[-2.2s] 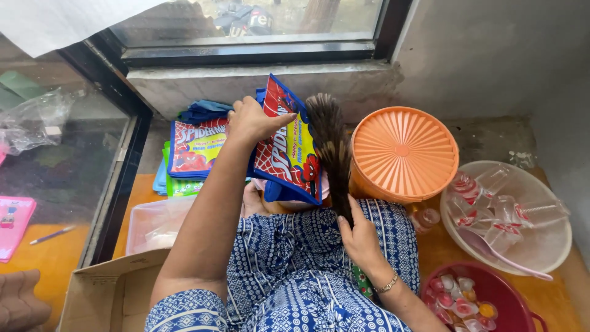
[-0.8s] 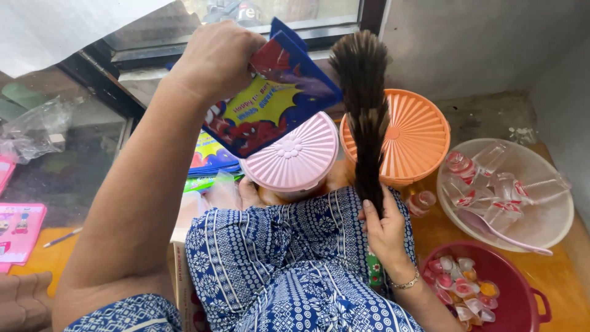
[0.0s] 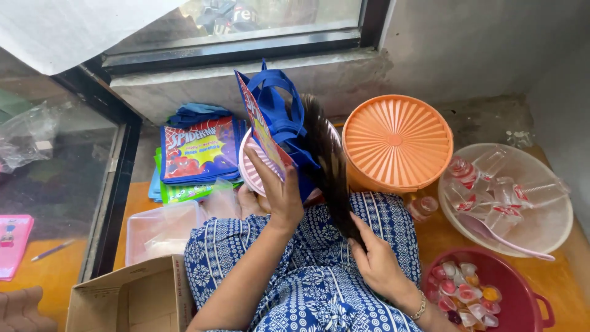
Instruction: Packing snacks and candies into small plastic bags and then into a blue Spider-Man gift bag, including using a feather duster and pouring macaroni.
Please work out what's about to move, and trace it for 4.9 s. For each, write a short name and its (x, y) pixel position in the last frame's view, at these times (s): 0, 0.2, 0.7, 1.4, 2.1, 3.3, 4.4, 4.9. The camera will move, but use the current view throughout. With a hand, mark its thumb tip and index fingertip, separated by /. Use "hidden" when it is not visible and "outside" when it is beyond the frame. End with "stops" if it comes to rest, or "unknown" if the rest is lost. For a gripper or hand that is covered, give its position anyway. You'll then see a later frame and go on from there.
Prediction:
blue Spider-Man gift bag: (275, 138) (272, 136) (275, 142) (285, 134) (258, 146) (266, 150) (258, 166) (253, 167)
brown feather duster: (332, 180) (323, 186) (323, 163) (213, 156) (290, 148) (327, 148) (294, 149) (285, 146)
left hand: (288, 168)/(249, 146) (315, 169)/(259, 148) (262, 164)/(264, 148) (246, 177)/(243, 162) (261, 159)/(260, 157) (245, 176)/(246, 166) (236, 162)/(243, 147) (217, 163)/(227, 154)
right hand: (354, 245)/(349, 211) (348, 252)/(341, 218) (340, 226)/(335, 197) (309, 241)/(295, 205) (322, 215)/(316, 188) (337, 202)/(337, 179) (328, 221)/(320, 194) (325, 214)/(313, 188)

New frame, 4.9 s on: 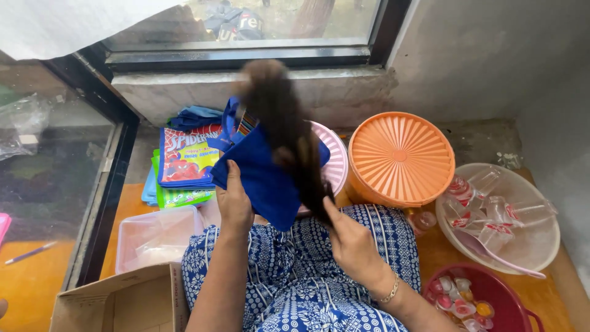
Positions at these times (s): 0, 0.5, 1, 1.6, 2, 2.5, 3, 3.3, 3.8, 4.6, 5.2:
blue Spider-Man gift bag: (264, 171) (277, 159) (278, 166) (279, 139) (290, 152) (273, 163) (281, 163) (283, 153) (283, 155) (261, 153) (264, 159)
brown feather duster: (297, 152) (330, 155) (335, 162) (362, 159) (359, 162) (331, 143) (336, 150) (349, 156) (340, 153) (325, 177) (327, 189)
left hand: (227, 164)/(238, 157) (255, 132)/(234, 122) (282, 139)/(260, 121) (276, 109)/(281, 93) (311, 131)/(288, 110) (302, 106)/(302, 102) (305, 107)/(303, 107) (302, 129)/(274, 96) (273, 123)/(275, 132) (236, 130)/(245, 133) (246, 144)/(253, 147)
right hand: (333, 222)/(323, 195) (346, 212)/(345, 189) (350, 223)/(350, 197) (369, 223)/(372, 198) (367, 226)/(369, 201) (360, 221)/(360, 188) (359, 219)/(355, 191) (359, 226)/(361, 197) (353, 229)/(357, 199) (351, 239)/(346, 209) (371, 245)/(360, 214)

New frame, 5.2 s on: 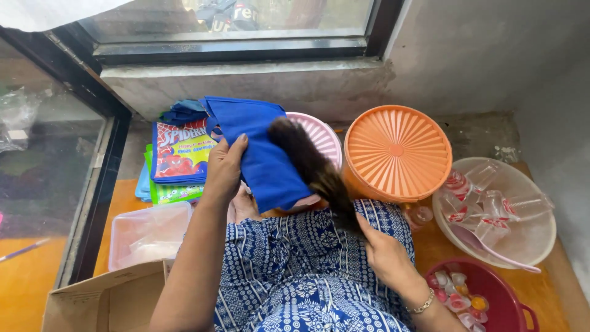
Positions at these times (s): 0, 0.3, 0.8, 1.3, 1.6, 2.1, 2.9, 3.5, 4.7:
blue Spider-Man gift bag: (260, 152) (246, 142) (261, 154) (262, 136) (258, 158) (258, 166) (278, 145) (264, 157) (259, 150)
brown feather duster: (324, 183) (299, 187) (362, 152) (352, 162) (326, 176) (317, 174) (416, 151) (293, 146) (304, 160)
left hand: (242, 137)/(249, 140) (235, 140)/(242, 142) (217, 137)/(230, 134) (225, 134)/(233, 136) (246, 148)/(249, 153) (238, 151)/(240, 151) (265, 117)/(269, 120) (279, 115)/(279, 104) (299, 207)/(284, 189)
right hand: (369, 238)/(357, 207) (366, 253)/(352, 218) (380, 242)/(383, 212) (370, 241)/(369, 214) (373, 237)/(364, 206) (353, 230)/(339, 204) (419, 220)/(423, 198) (330, 216)/(322, 188) (332, 230)/(327, 201)

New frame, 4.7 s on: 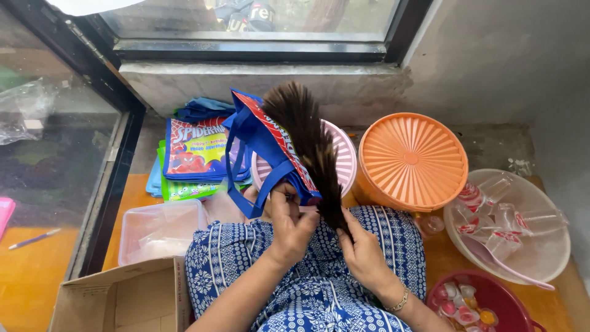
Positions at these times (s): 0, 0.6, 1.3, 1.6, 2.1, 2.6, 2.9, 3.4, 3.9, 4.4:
blue Spider-Man gift bag: (272, 149) (267, 155) (279, 155) (300, 141) (189, 140) (181, 174) (195, 180) (205, 186) (234, 187) (276, 219)
brown feather duster: (316, 161) (294, 155) (352, 158) (286, 174) (323, 182) (316, 184) (493, 147) (443, 229) (443, 229) (429, 225)
left hand: (310, 209)/(296, 190) (281, 163)/(286, 158) (238, 161)/(257, 148) (258, 155)/(266, 146) (140, 170)/(150, 148) (129, 201)/(144, 181) (143, 209)/(154, 189) (153, 217)/(165, 192) (181, 223)/(193, 202) (207, 237)/(210, 223)
right hand: (342, 233)/(337, 204) (335, 231)/(326, 200) (367, 193)/(361, 171) (348, 220)/(338, 193) (385, 222)/(371, 200) (374, 224)/(362, 201) (478, 223)/(486, 201) (454, 268)/(455, 248) (444, 260)/(461, 241) (407, 244)/(409, 217)

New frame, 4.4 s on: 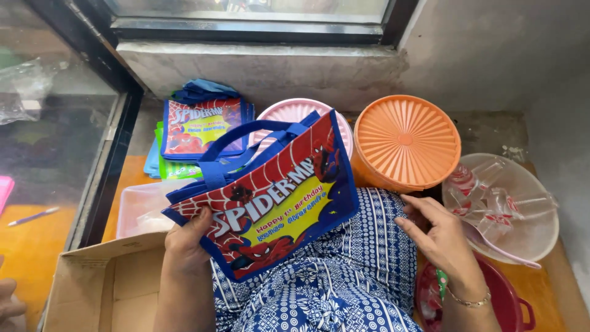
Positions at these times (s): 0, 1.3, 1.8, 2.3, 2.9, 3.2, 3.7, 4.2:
blue Spider-Man gift bag: (272, 198) (226, 231) (229, 231) (236, 226) (235, 227) (187, 226) outside outside
left hand: (203, 213)/(205, 200) (174, 246)/(165, 232) (173, 265)/(181, 237) (208, 251)/(198, 233) (219, 228)/(214, 219) (150, 230)/(163, 215) outside outside
right hand: (400, 223)/(402, 196) (266, 206)/(256, 169) (267, 222)/(252, 207) (246, 216)/(245, 211) (244, 200)/(235, 189) (250, 207)/(249, 138) (268, 253)/(257, 234) (267, 251)/(261, 235)

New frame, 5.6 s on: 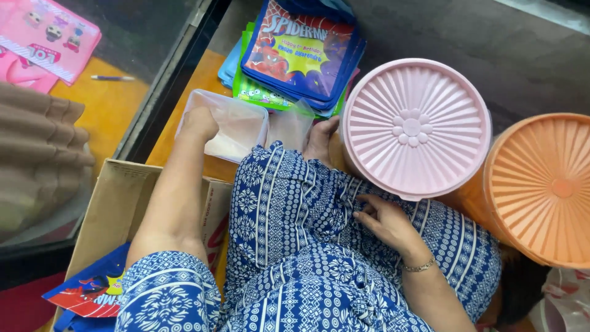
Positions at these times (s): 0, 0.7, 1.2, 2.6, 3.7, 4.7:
small clear plastic bag: (232, 131) (232, 131) (231, 132) (212, 94) (378, 190) (354, 227)
small clear plastic bag: hidden hidden hidden (208, 99) (234, 111) (222, 148)
left hand: (212, 124)/(209, 119) (230, 115)/(220, 113) (225, 117)/(221, 122) (195, 82)/(188, 82) (235, 102)/(220, 91) (315, 168)/(322, 176)
right hand: (357, 215)/(358, 199) (354, 221)/(357, 204) (354, 219)/(356, 202) (354, 214)/(354, 198) (394, 178)/(385, 183) (398, 203)/(397, 205)

